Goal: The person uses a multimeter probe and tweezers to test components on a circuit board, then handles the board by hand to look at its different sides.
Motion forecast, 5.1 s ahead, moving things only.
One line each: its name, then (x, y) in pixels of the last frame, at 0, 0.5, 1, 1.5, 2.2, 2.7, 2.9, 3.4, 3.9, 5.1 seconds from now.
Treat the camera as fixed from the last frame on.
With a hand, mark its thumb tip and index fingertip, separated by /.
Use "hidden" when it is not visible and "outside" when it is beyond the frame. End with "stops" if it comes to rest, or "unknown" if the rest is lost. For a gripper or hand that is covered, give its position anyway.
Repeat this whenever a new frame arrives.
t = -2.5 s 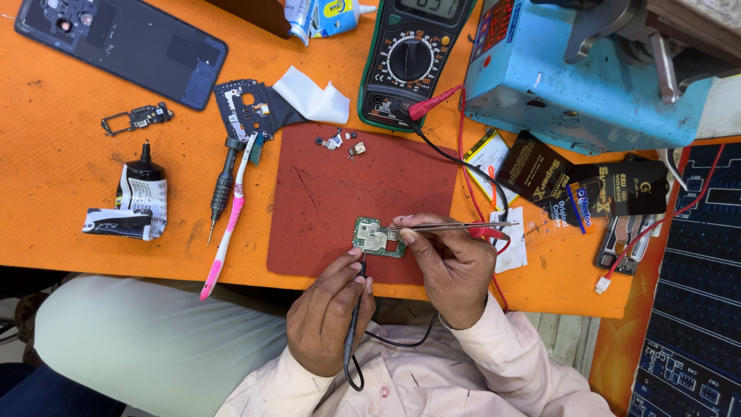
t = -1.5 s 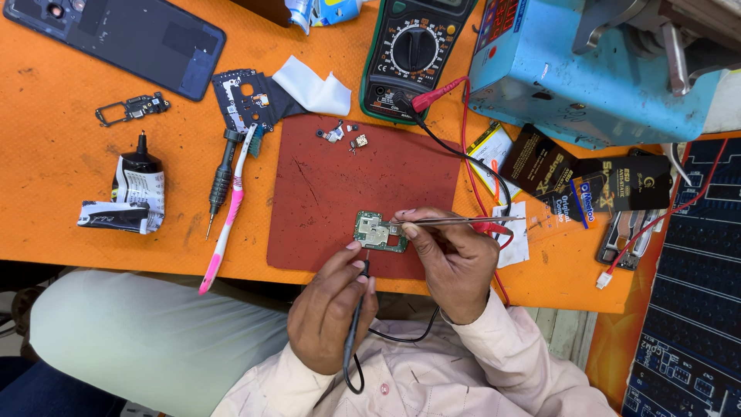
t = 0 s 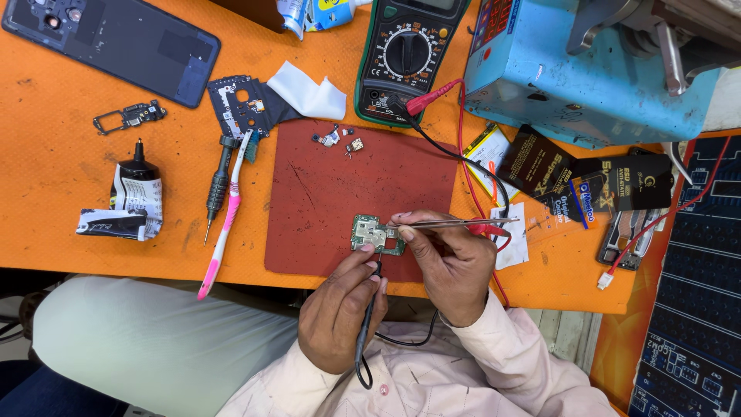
black multimeter probe: (369, 307) (368, 307) (368, 306) (366, 307) (367, 306) (367, 307) (371, 310) (376, 309) (375, 307) (345, 299)
left hand: (382, 279)/(374, 279) (381, 279)/(372, 281) (382, 281)/(371, 280) (382, 279)/(372, 279) (381, 279)/(372, 279) (382, 280)/(372, 279) (386, 282)/(377, 282) (390, 280)/(381, 280) (389, 279)/(382, 278) (364, 272)/(353, 265)

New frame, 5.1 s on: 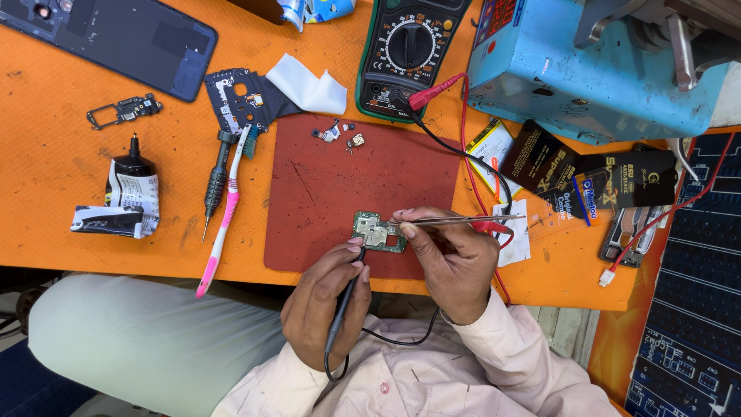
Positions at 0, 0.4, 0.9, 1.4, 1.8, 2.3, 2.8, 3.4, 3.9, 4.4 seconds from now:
black multimeter probe: (346, 297) (341, 297) (353, 300) (352, 300) (358, 300) (360, 301) (381, 319) (381, 317) stops
left hand: (365, 270)/(354, 263) (359, 269)/(345, 265) (369, 268)/(358, 268) (369, 268)/(358, 269) (374, 270)/(365, 267) (376, 270)/(365, 269) (400, 280)/(389, 281) stops

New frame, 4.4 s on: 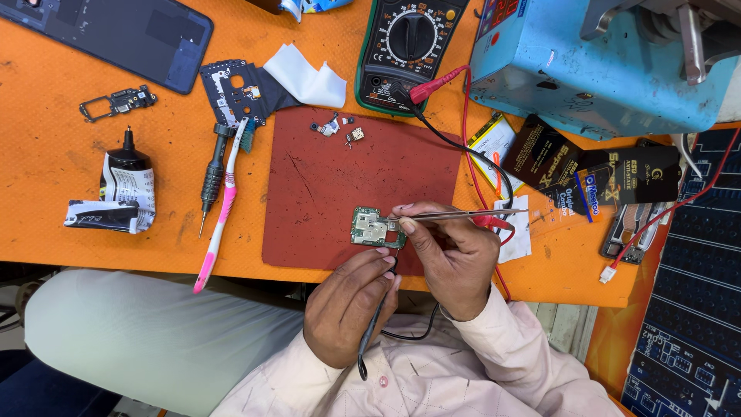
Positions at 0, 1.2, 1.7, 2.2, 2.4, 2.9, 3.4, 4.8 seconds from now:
black multimeter probe: (377, 308) (378, 309) (375, 305) (376, 301) (373, 301) (367, 313) (292, 305) (286, 235)
metal tweezers: (460, 214) (458, 212) (459, 214) (455, 213) (453, 212) (443, 214) stops
left hand: (394, 277)/(387, 276) (396, 276)/(386, 273) (390, 276)/(381, 274) (391, 274)/(381, 272) (389, 275)/(379, 272) (386, 283)/(375, 281) (323, 274)/(312, 265) (319, 234)/(300, 223)

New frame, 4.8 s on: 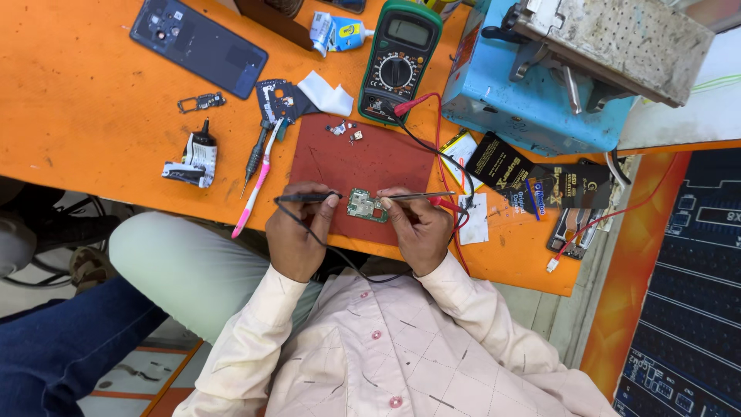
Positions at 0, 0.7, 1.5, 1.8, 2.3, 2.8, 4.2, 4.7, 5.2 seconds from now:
black multimeter probe: (310, 198) (315, 195) (317, 197) (319, 198) (319, 202) (325, 201) (325, 199) (332, 204) (332, 206)
red multimeter probe: (432, 202) (404, 190) (430, 186) (437, 183) (439, 175) (446, 172) (440, 176) stops
left hand: (333, 200)/(321, 191) (336, 195)/(323, 192) (340, 196)/(328, 193) (341, 198)/(330, 194) (342, 201)/(332, 198) (345, 199)/(334, 195) (346, 196)/(335, 192) (349, 199)/(337, 194) (351, 200)/(339, 194)

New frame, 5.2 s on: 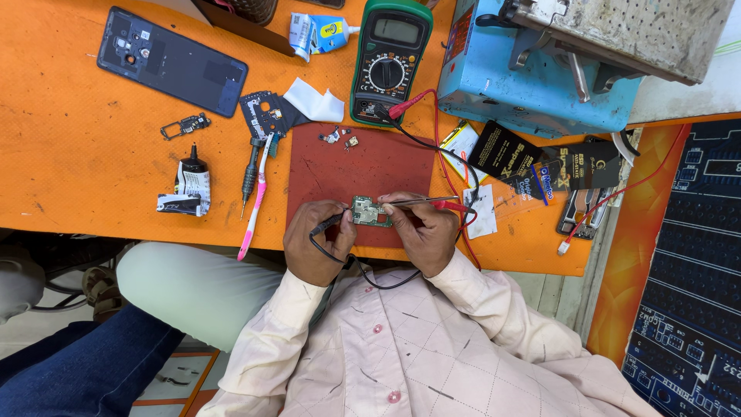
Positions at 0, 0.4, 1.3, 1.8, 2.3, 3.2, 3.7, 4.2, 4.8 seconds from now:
green circuit board: (372, 212) (372, 212) (371, 207) (362, 200) stops
black multimeter probe: (331, 221) (296, 238) (347, 236) (304, 215) hidden hidden hidden hidden hidden
red multimeter probe: (434, 204) (435, 203) (483, 197) (441, 199) stops
metal tweezers: (421, 200) (422, 199) (476, 189) (444, 166) (428, 185) (414, 182) (393, 167) stops
small phone camera module: (352, 141) (352, 141) (352, 141) (352, 141) (352, 141) (346, 167) (343, 182) stops
left hand: (349, 213)/(336, 209) (320, 215)/(319, 211) (364, 223)/(352, 191) (298, 203)/(302, 184) (309, 183)/(311, 161) (353, 146)/(354, 130) (336, 191)/(333, 169) (338, 193)/(337, 173) (335, 187)/(334, 173)
right hand: (388, 207)/(388, 203) (388, 206)/(388, 201) (439, 207)/(434, 194) (432, 206)/(433, 194) (428, 221)/(440, 216) (426, 216)/(440, 204) (368, 202)/(368, 181) (357, 191)/(351, 175) (354, 178)/(349, 172)

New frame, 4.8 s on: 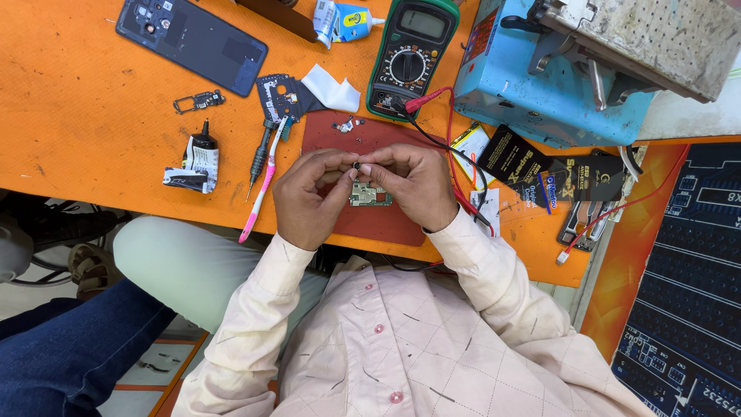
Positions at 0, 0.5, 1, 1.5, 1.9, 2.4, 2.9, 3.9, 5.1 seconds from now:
small phone camera module: (357, 167) (351, 159) (346, 154) (351, 156) (345, 158) (339, 176) (348, 194) hidden hidden
left hand: (349, 174)/(350, 159) (345, 168)/(341, 149) (343, 163)/(328, 139) (348, 167)/(328, 138) (343, 168)/(323, 138) (336, 185)/(324, 162) (345, 203)/(335, 180) (372, 208)/(375, 191) (377, 209)/(379, 195)
right hand: (369, 167)/(363, 161) (371, 152)/(372, 144) (364, 163)/(366, 149) (359, 164)/(364, 151) (373, 166)/(374, 155) (390, 188)/(389, 167) (385, 214)/(378, 171) (396, 204)/(387, 181) (396, 204)/(396, 187)

